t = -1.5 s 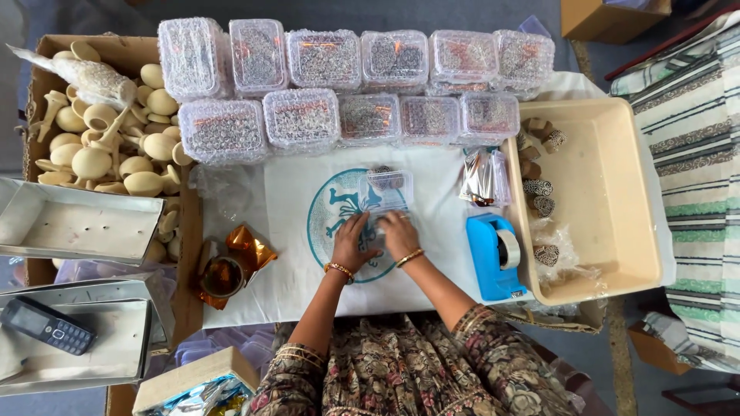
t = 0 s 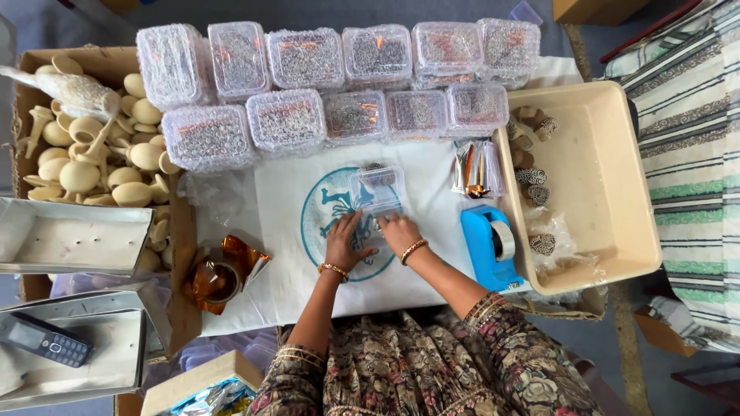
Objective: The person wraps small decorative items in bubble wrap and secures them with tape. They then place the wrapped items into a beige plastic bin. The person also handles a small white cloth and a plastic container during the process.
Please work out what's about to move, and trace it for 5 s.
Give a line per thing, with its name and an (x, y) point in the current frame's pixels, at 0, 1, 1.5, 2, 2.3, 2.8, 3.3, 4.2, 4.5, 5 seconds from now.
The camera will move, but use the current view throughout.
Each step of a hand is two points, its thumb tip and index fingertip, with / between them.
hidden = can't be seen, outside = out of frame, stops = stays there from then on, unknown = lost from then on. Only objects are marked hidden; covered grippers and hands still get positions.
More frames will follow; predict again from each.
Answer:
clear plastic container: (378, 202) (384, 208) (385, 232) (381, 231) (383, 228) (388, 224) (387, 225) (384, 222) (391, 226) (392, 232)
small white cloth: (379, 222) (408, 225) (396, 224) (383, 223) (393, 206) (395, 209) (393, 209) (389, 206) (371, 230) (368, 223)
left hand: (373, 251)/(360, 210) (382, 265)/(380, 219) (385, 283)/(381, 240) (389, 287)/(383, 242) (391, 286)/(383, 240) (392, 286)/(384, 242) (391, 284)/(381, 240) (392, 287)/(383, 243) (391, 285)/(378, 245) (391, 283)/(374, 241)
right hand: (389, 226)/(385, 222) (412, 228)/(417, 220) (399, 239)/(391, 226) (393, 232)/(378, 225) (402, 218)/(394, 210) (402, 217)/(394, 209) (400, 216)/(391, 208) (391, 215)/(382, 209) (377, 235)/(369, 226) (374, 230)/(362, 222)

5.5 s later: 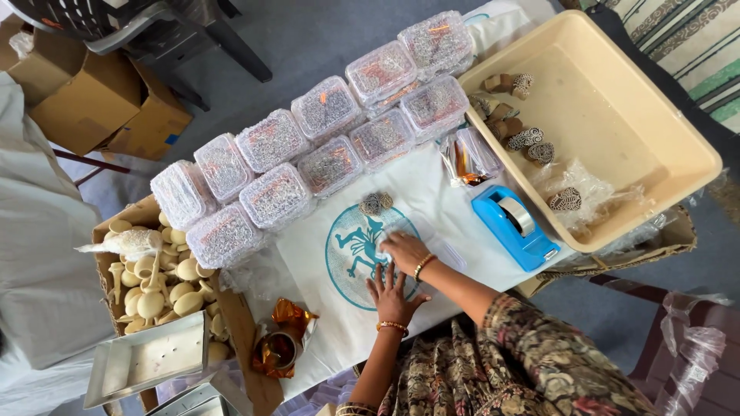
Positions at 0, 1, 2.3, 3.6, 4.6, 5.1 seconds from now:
small white cloth: (387, 246) (388, 253) (416, 269) (419, 257) (423, 261) (427, 263)
right hand: (394, 252)/(385, 250) (399, 257)/(389, 249) (421, 281)/(420, 279) (428, 260)/(423, 251) (436, 268)/(429, 262) (432, 270)/(432, 266)

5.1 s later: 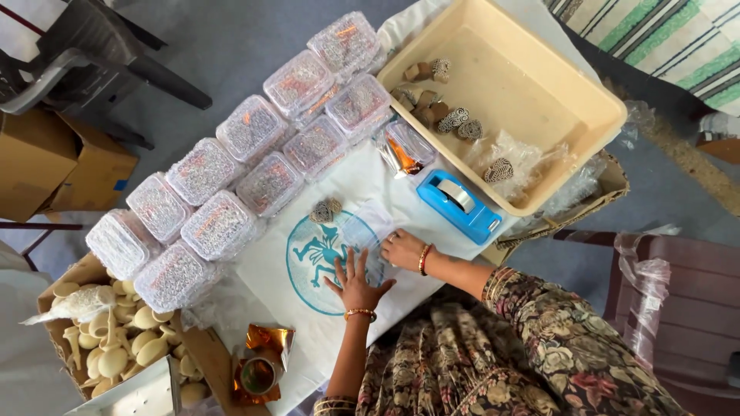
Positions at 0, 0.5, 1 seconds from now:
small white cloth: (387, 250) (375, 260) (382, 272)
right hand: (393, 255)/(392, 251) (380, 266)/(379, 265) (388, 272)/(382, 269)

